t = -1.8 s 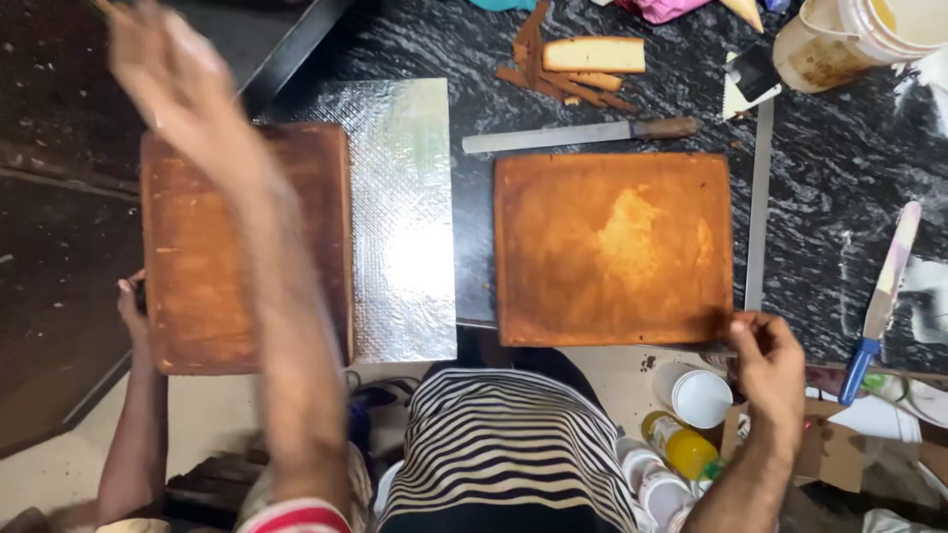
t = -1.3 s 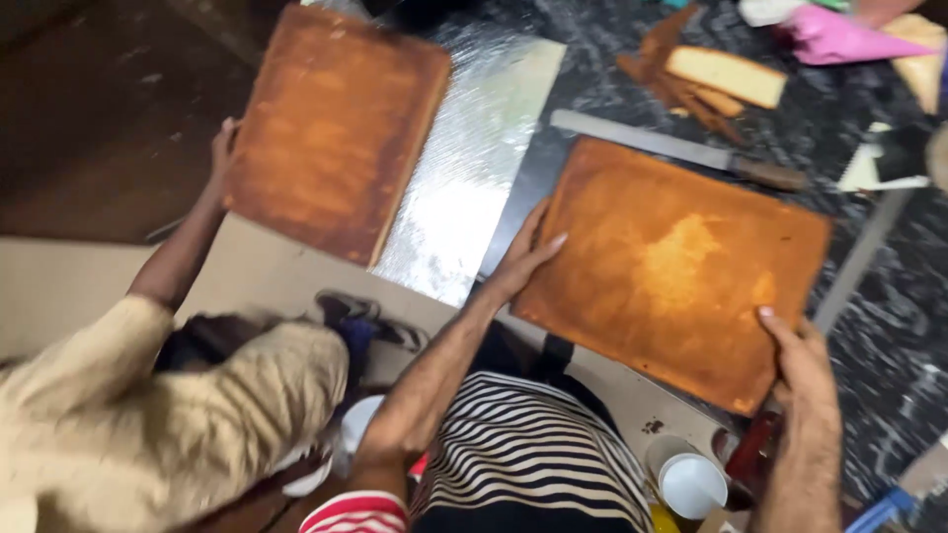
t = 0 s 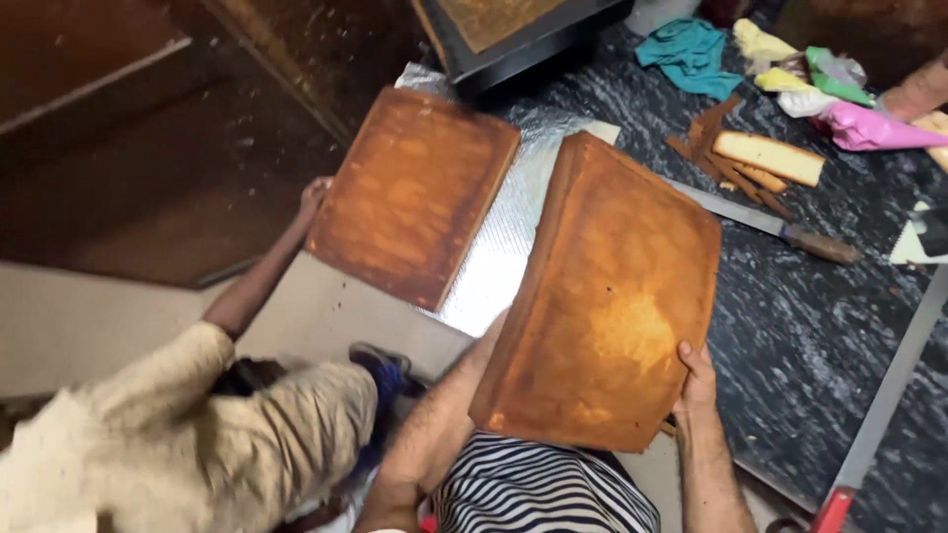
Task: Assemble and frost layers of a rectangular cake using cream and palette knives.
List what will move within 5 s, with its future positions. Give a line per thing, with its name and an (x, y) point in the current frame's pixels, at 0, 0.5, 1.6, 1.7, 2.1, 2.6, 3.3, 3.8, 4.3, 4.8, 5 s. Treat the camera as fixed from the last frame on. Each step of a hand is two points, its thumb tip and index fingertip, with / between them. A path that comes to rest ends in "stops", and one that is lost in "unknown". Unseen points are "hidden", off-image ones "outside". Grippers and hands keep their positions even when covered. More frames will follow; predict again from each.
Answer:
golden sponge cake slab: (604, 296) (589, 265) (578, 284) (569, 278) (542, 271) (575, 265) (620, 281) (602, 257) stops
long red-handled knife: (886, 407) (886, 407) (886, 407) (886, 407) (886, 407) (886, 407) (886, 407) (886, 407) (937, 446) (804, 427) (656, 312)
left hand: (498, 217)/(566, 220) (443, 204)/(430, 163) (533, 205)/(520, 144) (536, 203)/(523, 143) (496, 340)/(521, 261) (482, 347)/(511, 271) (486, 338)/(507, 269) (558, 298)/(561, 224) (593, 262)/(592, 201) (585, 286)/(590, 223) (584, 276)/(596, 231)
right hand: (681, 343)/(675, 313) (625, 267)/(653, 239) (631, 345)/(679, 333) (594, 354)/(644, 339) (831, 419)/(877, 434) (556, 414)/(623, 365) (604, 382)/(662, 359) (758, 461)/(815, 469) outside (669, 499)/(664, 506) (577, 405)/(581, 410)

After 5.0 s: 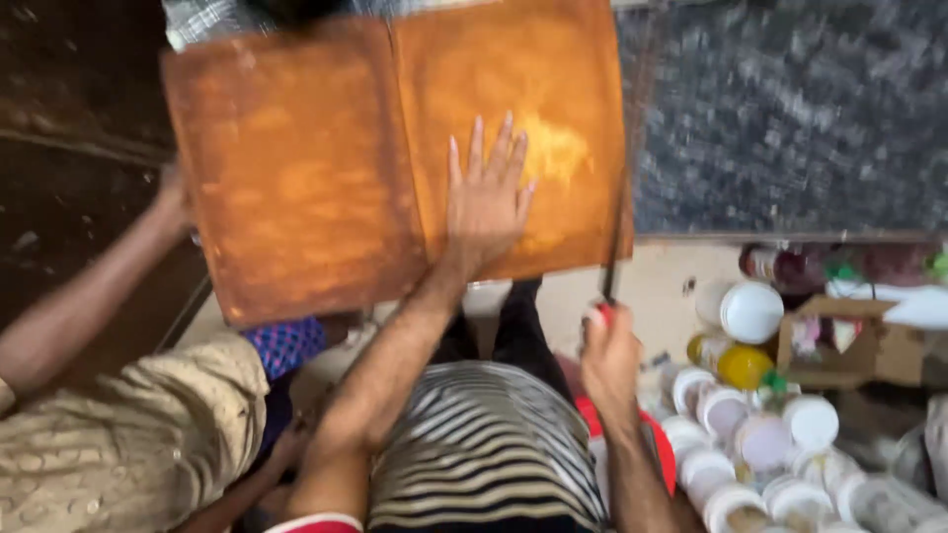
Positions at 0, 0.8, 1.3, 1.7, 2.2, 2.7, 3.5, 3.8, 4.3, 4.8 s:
long red-handled knife: (624, 185) (540, 208) (543, 194) (546, 205) (547, 208) (550, 212) (548, 198) stops
left hand: (536, 190)/(522, 135) (528, 164)/(522, 116) (535, 170)/(531, 117) stops
right hand: (595, 312)/(598, 313) (535, 302)/(552, 305) (539, 289)/(553, 296) (543, 290)/(558, 298) (547, 295)/(564, 303) stops

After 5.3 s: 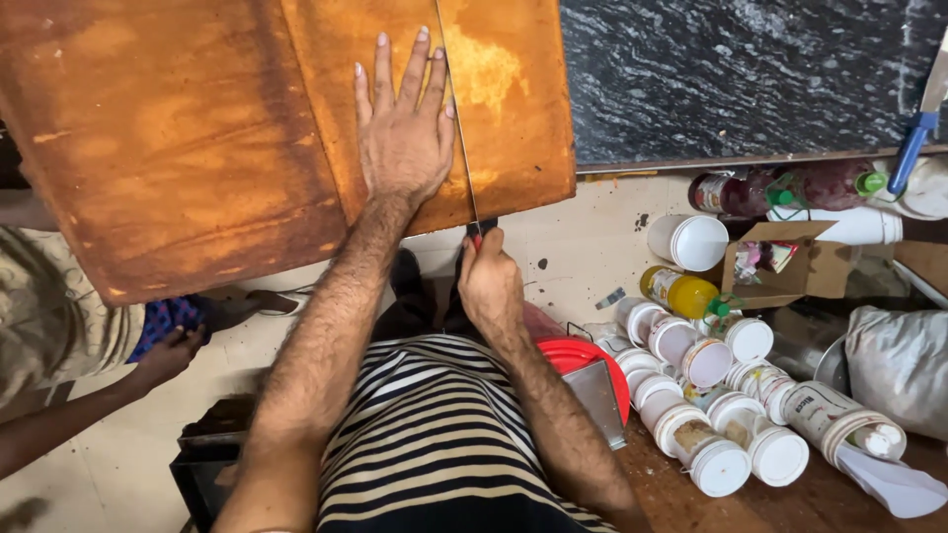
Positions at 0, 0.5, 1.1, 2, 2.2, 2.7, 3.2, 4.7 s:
golden sponge cake slab: (432, 95) (432, 95) (432, 95) (432, 95) (432, 95) (432, 95) (432, 95) outside
long red-handled knife: (459, 136) (460, 145) (453, 118) (462, 167) (463, 164) (476, 236) (592, 129) outside
left hand: (446, 107)/(435, 48) (444, 108)/(430, 49) (446, 119)/(434, 61) (442, 111)/(429, 58) (447, 108)/(433, 58) (448, 104)/(434, 41) (452, 74)/(443, 8) outside
right hand: (467, 241)/(485, 244) (473, 248)/(493, 251) (460, 224)/(479, 230) (472, 262)/(493, 262) (470, 246)/(492, 249) (467, 268)/(487, 270) (583, 167)/(593, 177) (481, 207)/(472, 216)

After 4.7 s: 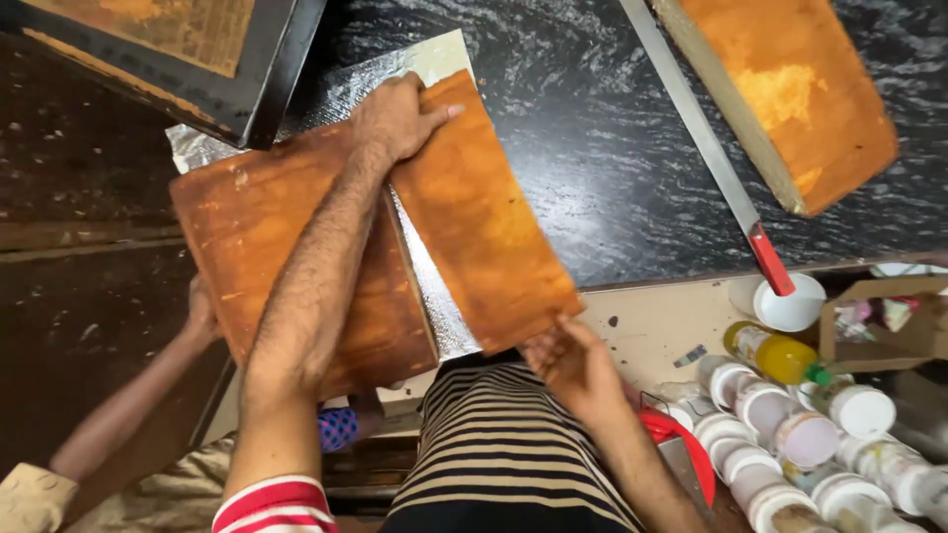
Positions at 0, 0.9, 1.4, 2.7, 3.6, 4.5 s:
golden sponge cake slab: (481, 216) (571, 195) (485, 218) (455, 213) (441, 219) (457, 222)
left hand: (461, 121)/(418, 99) (521, 316)/(512, 304) (405, 321)/(383, 306) (450, 365)/(431, 290) (500, 286)/(448, 227) (413, 289)/(387, 246)
right hand: (559, 324)/(552, 329) (657, 109)/(634, 63) (512, 201)/(520, 138) (487, 235)/(503, 166) (430, 137)/(435, 83) (417, 277)/(416, 227)

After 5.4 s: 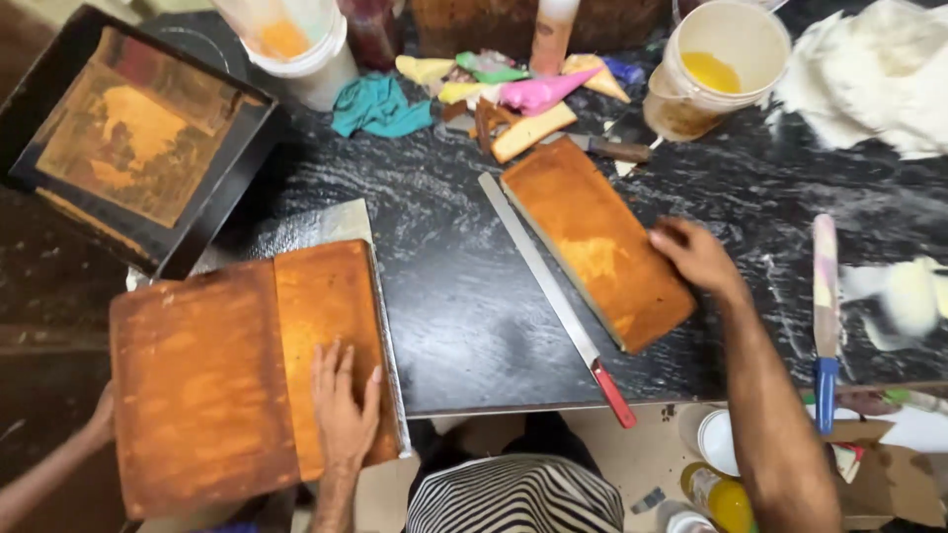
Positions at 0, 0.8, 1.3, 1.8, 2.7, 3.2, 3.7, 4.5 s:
golden sponge cake slab: (335, 358) (335, 358) (335, 358) (321, 354) (367, 427) (473, 330) (523, 350) (572, 337)
cake half with pale patch: (597, 244) (529, 198) (463, 159) (489, 176) stops
long red-handled knife: (557, 301) (557, 301) (557, 301) (557, 301) (556, 299) (598, 283) (610, 281) (711, 393)
left hand: (375, 373)/(349, 347) (432, 484)/(426, 468) (377, 509)/(362, 504) (317, 445)/(328, 456) outside/(322, 498) (408, 369)/(395, 336) (454, 331)/(414, 314) (549, 323)/(505, 282)
right hand: (653, 238)/(661, 223) (516, 202)/(503, 129) (474, 179)/(449, 107) (487, 340)/(481, 312) (619, 410)/(615, 383) (558, 293)/(567, 265) (648, 323)/(662, 307) (711, 468)/(704, 480)

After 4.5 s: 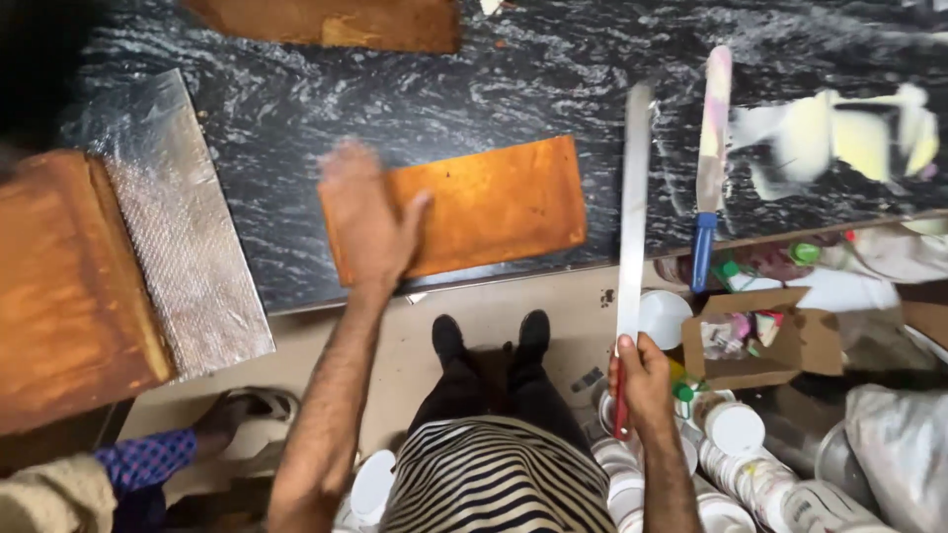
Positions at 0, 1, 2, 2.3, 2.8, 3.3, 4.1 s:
golden sponge cake slab: (456, 210) (439, 198) (428, 204) (420, 210) (418, 198) (416, 203) (425, 196)
long red-handled knife: (631, 264) (560, 237) (509, 266) (494, 282) (469, 287) (442, 299) (386, 295)
left hand: (429, 196)/(366, 148) (517, 195)/(505, 143) (516, 190)/(494, 151) (517, 195)/(496, 153) (432, 194)/(396, 149) (435, 192)/(395, 150) (310, 223)/(274, 195)
right hand: (622, 340)/(615, 352) (558, 282)/(554, 300) (508, 297)/(506, 314) (501, 319)/(498, 329) (480, 325)/(478, 333) (454, 355)/(448, 359) (401, 355)/(393, 357)

